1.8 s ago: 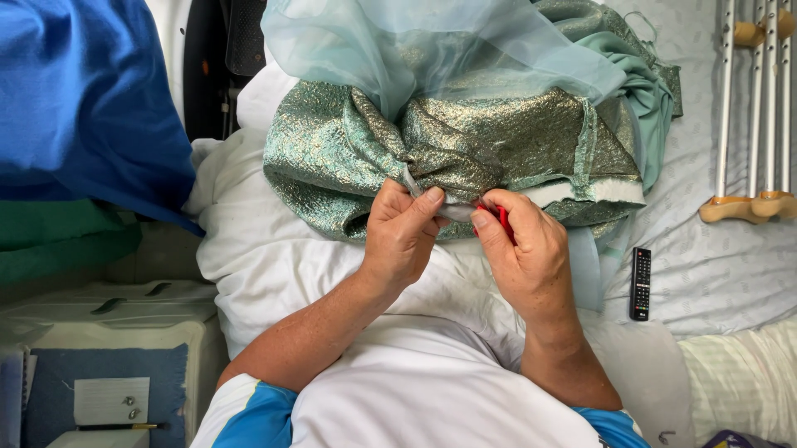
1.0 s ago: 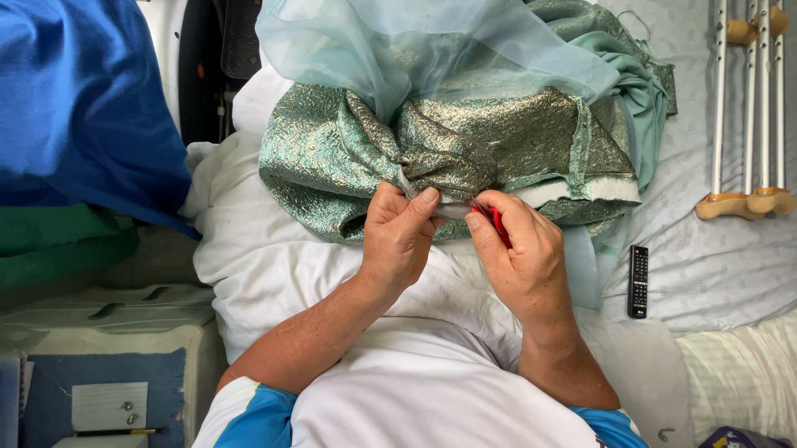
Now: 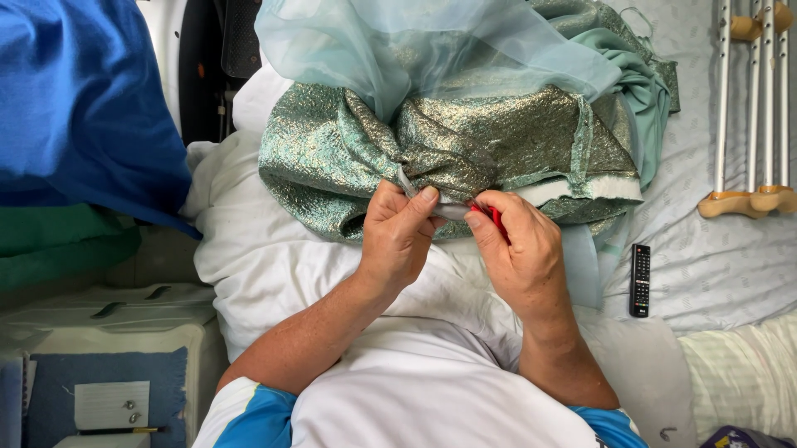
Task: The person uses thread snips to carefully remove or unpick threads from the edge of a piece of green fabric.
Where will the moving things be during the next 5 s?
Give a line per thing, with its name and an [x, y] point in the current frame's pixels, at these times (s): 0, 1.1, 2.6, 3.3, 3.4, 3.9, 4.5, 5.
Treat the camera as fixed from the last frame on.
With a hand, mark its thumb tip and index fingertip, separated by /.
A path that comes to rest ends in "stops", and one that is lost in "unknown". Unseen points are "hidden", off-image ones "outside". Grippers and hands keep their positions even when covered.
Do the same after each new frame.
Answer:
red thread snips: [494, 220] [489, 217] [491, 210] [541, 221] [548, 218] [508, 215] [546, 192] [548, 209]
left hand: [427, 191]/[425, 182] [428, 195]/[422, 183] [415, 183]/[407, 176] [430, 191]/[413, 181] [440, 188]/[418, 183] [465, 191]/[443, 191] [454, 181]/[428, 184] [458, 184]/[432, 187]
right hand: [470, 213]/[474, 204] [463, 214]/[479, 200] [469, 217]/[477, 192] [507, 202]/[516, 202] [518, 197]/[514, 191] [489, 187]/[482, 185] [525, 187]/[512, 192] [524, 205]/[530, 170]

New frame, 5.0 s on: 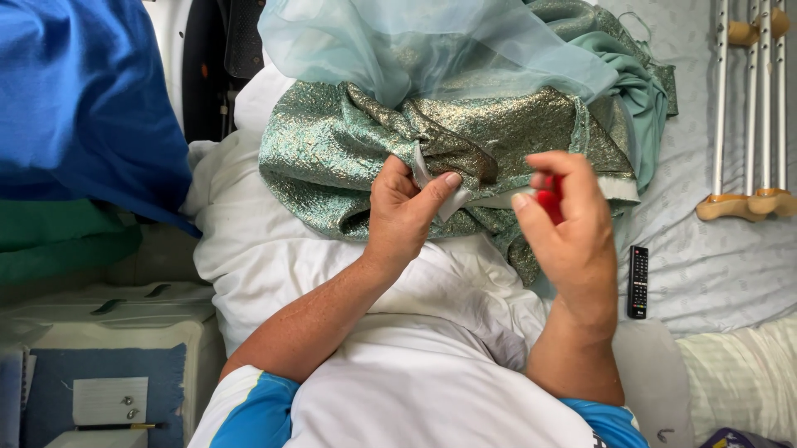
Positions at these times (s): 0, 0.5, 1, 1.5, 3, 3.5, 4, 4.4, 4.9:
red thread snips: [547, 200] [500, 205] [508, 210] [511, 209] [568, 229] [509, 200] [527, 197] [540, 192] [503, 208]
left hand: [458, 176]/[433, 180] [460, 177]/[435, 181] [468, 183]/[442, 191] [469, 181]/[442, 192] [447, 169]/[430, 173] [450, 186]/[435, 189] [468, 189]/[455, 192] [470, 185]/[453, 191] [461, 187]/[457, 185]
right hand: [523, 196]/[528, 161] [470, 213]/[483, 166] [478, 186]/[483, 177] [492, 179]/[489, 179] [537, 207]/[539, 191] [476, 183]/[476, 175] [498, 175]/[496, 168] [505, 172]/[511, 156] [492, 205]/[491, 193]

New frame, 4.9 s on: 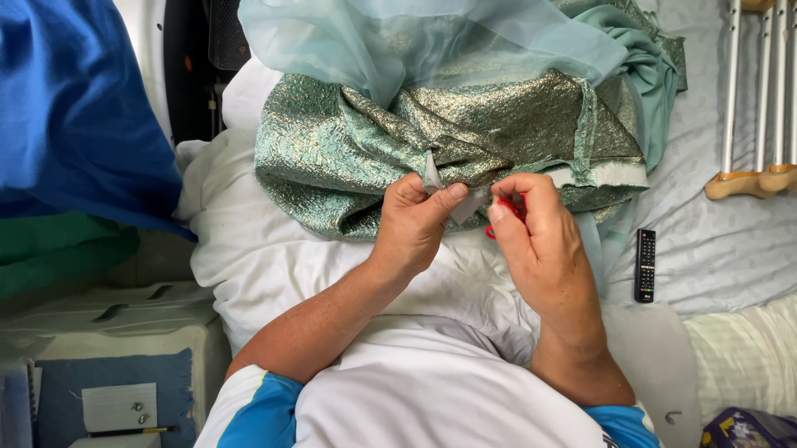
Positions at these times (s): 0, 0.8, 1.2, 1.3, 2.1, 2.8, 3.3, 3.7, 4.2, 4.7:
right hand: [497, 208]/[496, 194] [476, 207]/[476, 196] stops

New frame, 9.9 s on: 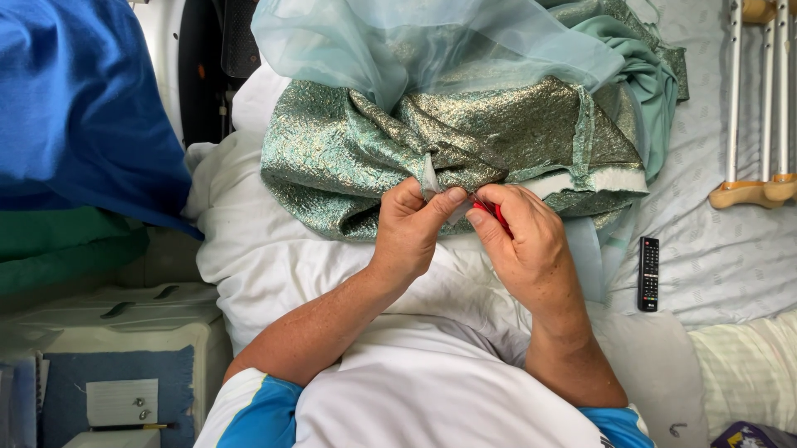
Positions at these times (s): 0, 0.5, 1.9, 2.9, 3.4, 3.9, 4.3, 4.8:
red thread snips: [494, 213] [494, 212] [501, 213] [511, 211] [503, 211] [503, 218] [499, 219] [487, 230]
left hand: [466, 187]/[463, 197] [466, 189]/[457, 204] [470, 203]/[438, 227] [468, 199]/[438, 221] [472, 200]/[437, 223] [469, 199]/[440, 223] [470, 199]/[443, 221] [466, 191]/[445, 215]
right hand: [471, 207]/[476, 198] [472, 208]/[476, 199] [483, 189]/[482, 190] [498, 190]/[492, 192] [493, 191]/[487, 195] [487, 207]/[482, 209] [480, 211]/[475, 212] [464, 223]/[460, 221]

